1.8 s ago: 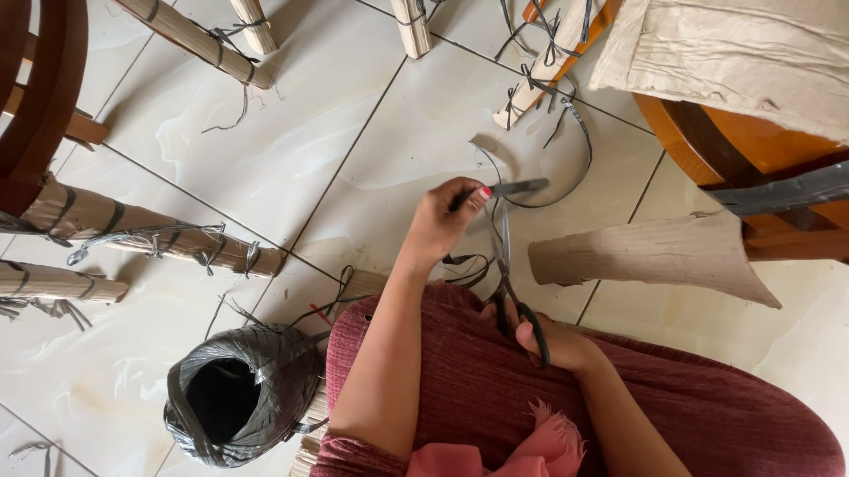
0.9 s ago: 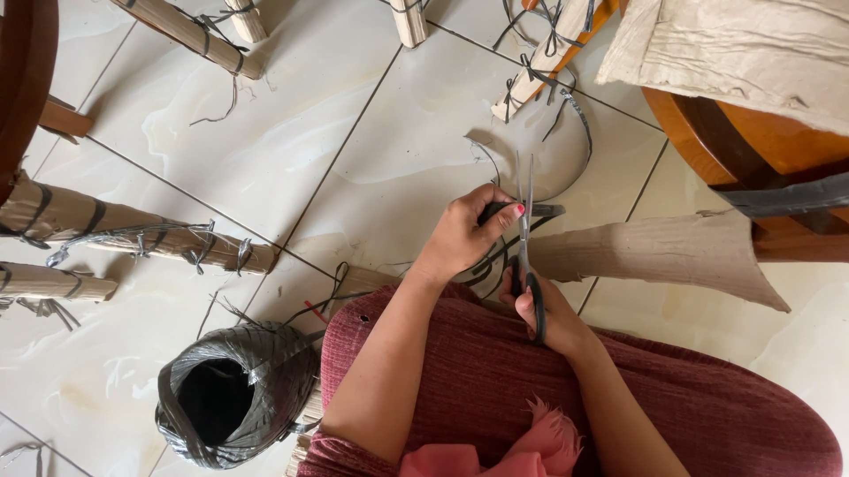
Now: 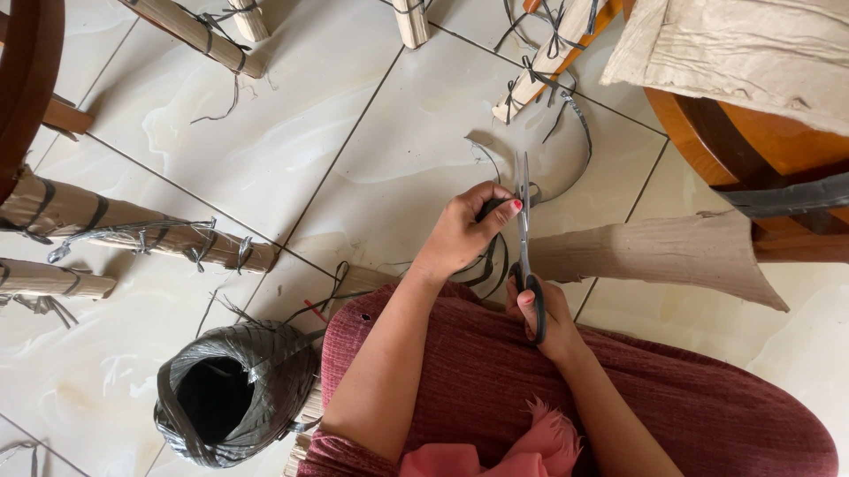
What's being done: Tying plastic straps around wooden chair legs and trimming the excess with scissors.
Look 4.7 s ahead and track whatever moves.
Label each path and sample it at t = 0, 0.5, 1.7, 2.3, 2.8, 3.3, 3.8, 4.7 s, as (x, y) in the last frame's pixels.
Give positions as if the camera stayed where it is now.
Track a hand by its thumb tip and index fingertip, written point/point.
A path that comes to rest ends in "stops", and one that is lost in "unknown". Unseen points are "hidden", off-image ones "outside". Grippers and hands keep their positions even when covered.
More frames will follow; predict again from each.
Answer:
black-handled scissors: (525, 254) (527, 255) (552, 235) (527, 231) (548, 235) (531, 249) (543, 246) (535, 235)
long gray plastic strap of the roll: (501, 205) (502, 206) (511, 231) (497, 224) (477, 164) (520, 227) (530, 222) (464, 175)
left hand: (512, 204)/(516, 211) (515, 209)/(517, 215) (515, 227)/(529, 201) (492, 212)/(504, 184) (465, 191)/(481, 158) (500, 250)/(538, 199) (515, 253)/(551, 202) (449, 190)/(460, 185)
right hand: (523, 289)/(511, 313) (531, 295)/(510, 317) (523, 256)/(531, 246) (537, 252)/(543, 266) (524, 238)/(537, 255) (496, 264)/(505, 253) (503, 264)/(514, 252) (503, 256)/(509, 253)

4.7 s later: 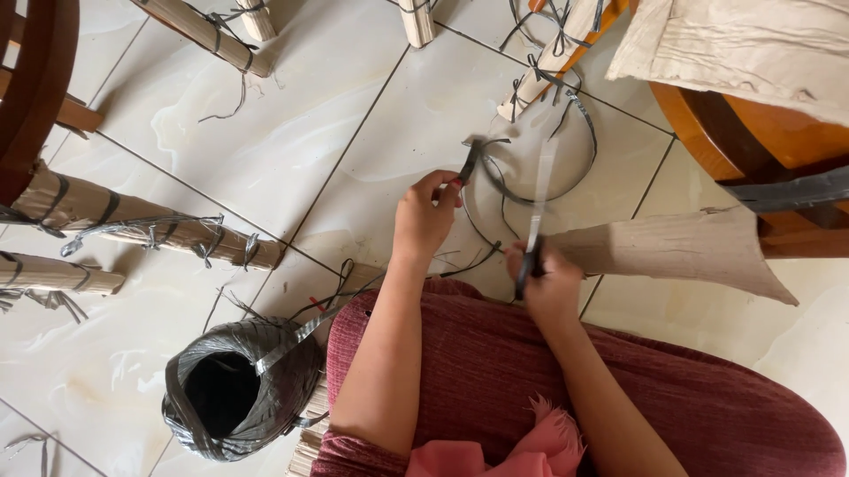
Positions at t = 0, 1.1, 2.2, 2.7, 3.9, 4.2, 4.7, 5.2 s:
black-handled scissors: (536, 232) (506, 266) (509, 260) (510, 260) (521, 256) (521, 259) (532, 245) (528, 213)
long gray plastic strap of the roll: (466, 172) (487, 186) (499, 220) (494, 217) (498, 217) (499, 217) (501, 214) (489, 239)
left hand: (450, 187)/(461, 182) (484, 201)/(475, 171) (495, 227)/(477, 175) (493, 222)/(475, 174) (498, 220)/(488, 162) (498, 218)/(487, 163) (493, 221)/(488, 160) (491, 238)/(481, 172)
right hand: (504, 253)/(510, 250) (508, 310)/(474, 296) (509, 286)/(519, 313) (509, 286)/(520, 318) (519, 289)/(533, 317) (528, 294)/(528, 325) (508, 278)/(517, 281) (502, 233)/(509, 226)

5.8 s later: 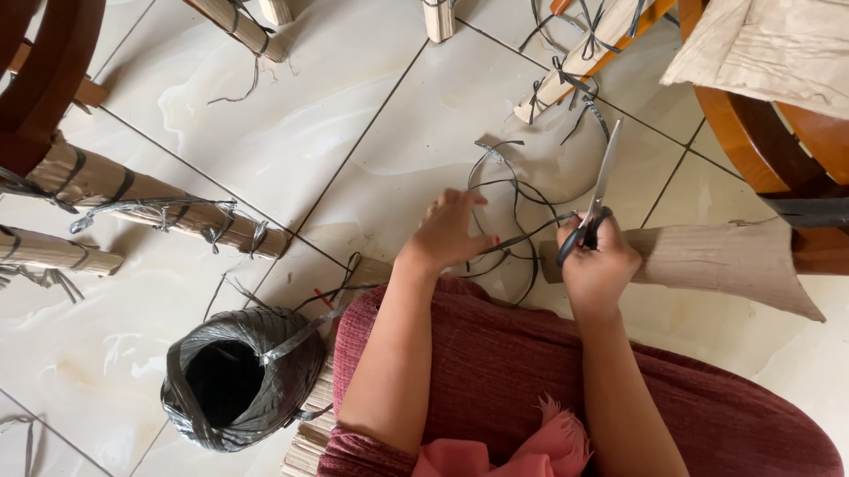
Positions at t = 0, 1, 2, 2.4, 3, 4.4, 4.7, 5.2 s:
black-handled scissors: (592, 215) (557, 230) (564, 221) (550, 227) (498, 269) (518, 256) (520, 253) (547, 221)
long gray plastic strap of the roll: (504, 244) (508, 170) (506, 237) (478, 194) (461, 156) (498, 203) (496, 203) (510, 236)
left hand: (497, 243)/(483, 206) (489, 186)/(500, 179) (481, 241)/(487, 243) (460, 201)/(468, 200) (449, 172)/(457, 171) (499, 213)/(508, 216) (497, 212)/(508, 215) (505, 235)/(519, 209)
right hand: (580, 219)/(581, 220) (521, 251)/(528, 250) (529, 231)/(531, 246) (518, 237)/(526, 251) (491, 292)/(496, 314) (515, 270)/(513, 301) (516, 270)/(519, 306) (518, 237)/(527, 235)

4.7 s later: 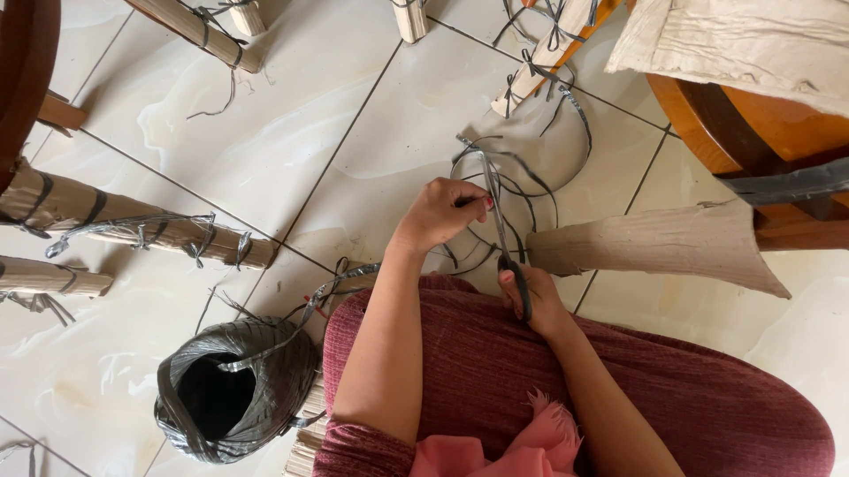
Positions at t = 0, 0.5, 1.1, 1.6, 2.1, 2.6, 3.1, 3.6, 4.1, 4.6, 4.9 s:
black-handled scissors: (504, 249) (528, 216) (525, 230) (534, 230) (544, 233) (499, 251) (516, 237) (515, 234) (515, 232) (512, 262) (514, 303)
long gray plastic strap of the roll: (475, 201) (493, 233) (452, 184) (399, 152) (425, 139) (467, 164) (483, 195) (481, 188) (476, 185) (445, 218) (330, 243)
left hand: (477, 210)/(488, 212) (487, 233)/(499, 206) (426, 164)/(420, 113) (367, 154)/(351, 115) (426, 148)/(429, 132) (474, 173)/(480, 167) (503, 202)/(507, 200) (503, 195)/(509, 194) (505, 186)/(512, 184) (459, 224)/(463, 222) (423, 264)/(428, 253)
right hand: (501, 267)/(507, 303) (500, 234)/(509, 231) (525, 258)/(537, 273) (529, 257)/(538, 273) (515, 249)/(524, 255) (499, 291)/(475, 279) (518, 278)/(494, 282) (516, 273)/(492, 287) (515, 267)/(506, 295) (492, 266)/(518, 291) (528, 325)/(539, 321)

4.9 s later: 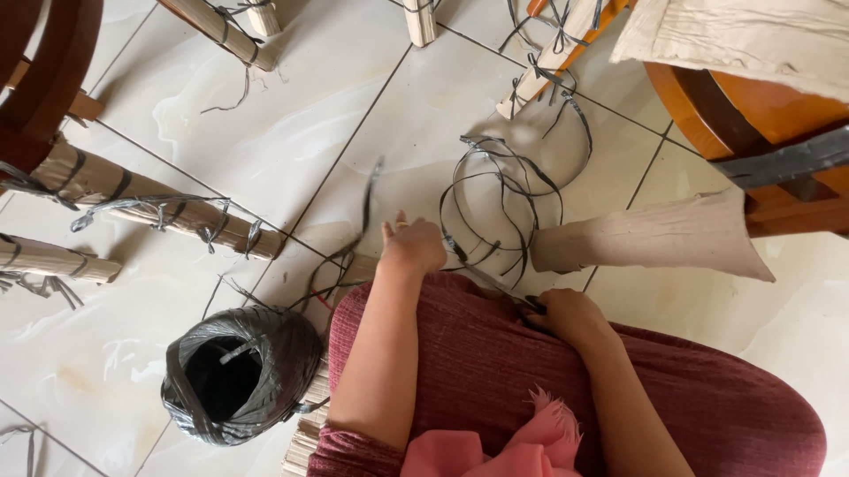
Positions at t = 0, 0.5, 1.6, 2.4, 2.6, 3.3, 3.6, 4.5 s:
black-handled scissors: (515, 297) (535, 318) stops
short gray plastic strap: hidden (499, 250) (594, 261) (688, 265) (678, 265) (698, 268) (696, 273) (696, 262)
left hand: (427, 256)/(432, 247) (461, 256)/(474, 240) (616, 251)/(606, 268) (708, 271)/(716, 266) (696, 264)/(699, 272) (709, 262)/(712, 258) (721, 253)/(738, 243) (718, 247)/(714, 245)
right hand: (529, 316)/(539, 313) (515, 268)/(521, 254) (577, 348)/(586, 318) (706, 264)/(712, 246) (697, 257)/(689, 264) (706, 278)/(683, 267) (707, 266)/(680, 268) (697, 273)/(692, 270)

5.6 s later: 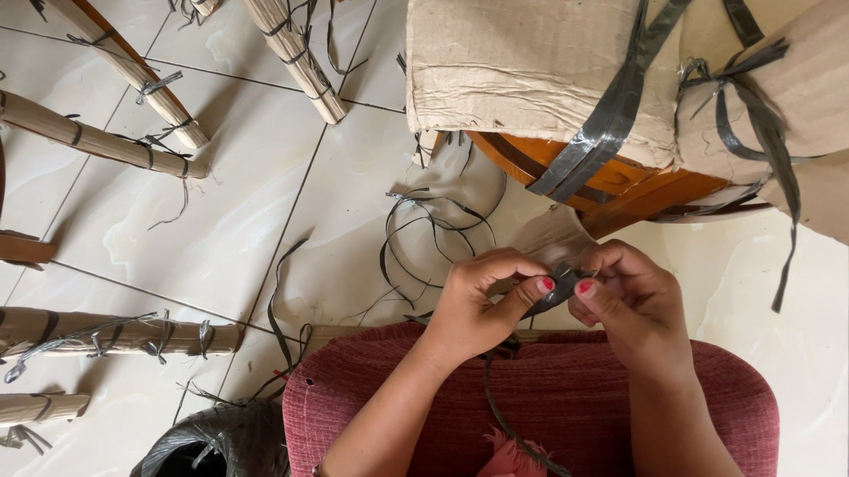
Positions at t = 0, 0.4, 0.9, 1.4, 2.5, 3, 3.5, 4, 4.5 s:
short gray plastic strap: (560, 285) (563, 276) (570, 279) (562, 271) (543, 278) (508, 258) (515, 306) (470, 211) (487, 237)
left hand: (549, 276)/(554, 279) (547, 266)/(552, 271) (562, 278)/(555, 264) (554, 272)/(547, 248) (533, 261)/(539, 256) (471, 226)/(490, 225) (506, 310)/(496, 324) (472, 237)/(482, 232) (468, 246)/(495, 194)
right hand: (583, 284)/(584, 285) (591, 274)/(599, 277) (576, 274)/(595, 287) (578, 274)/(596, 282) (580, 283)/(579, 289) (573, 341)/(596, 355) (627, 283)/(647, 324) (536, 329)/(546, 331) (512, 262)/(516, 314)

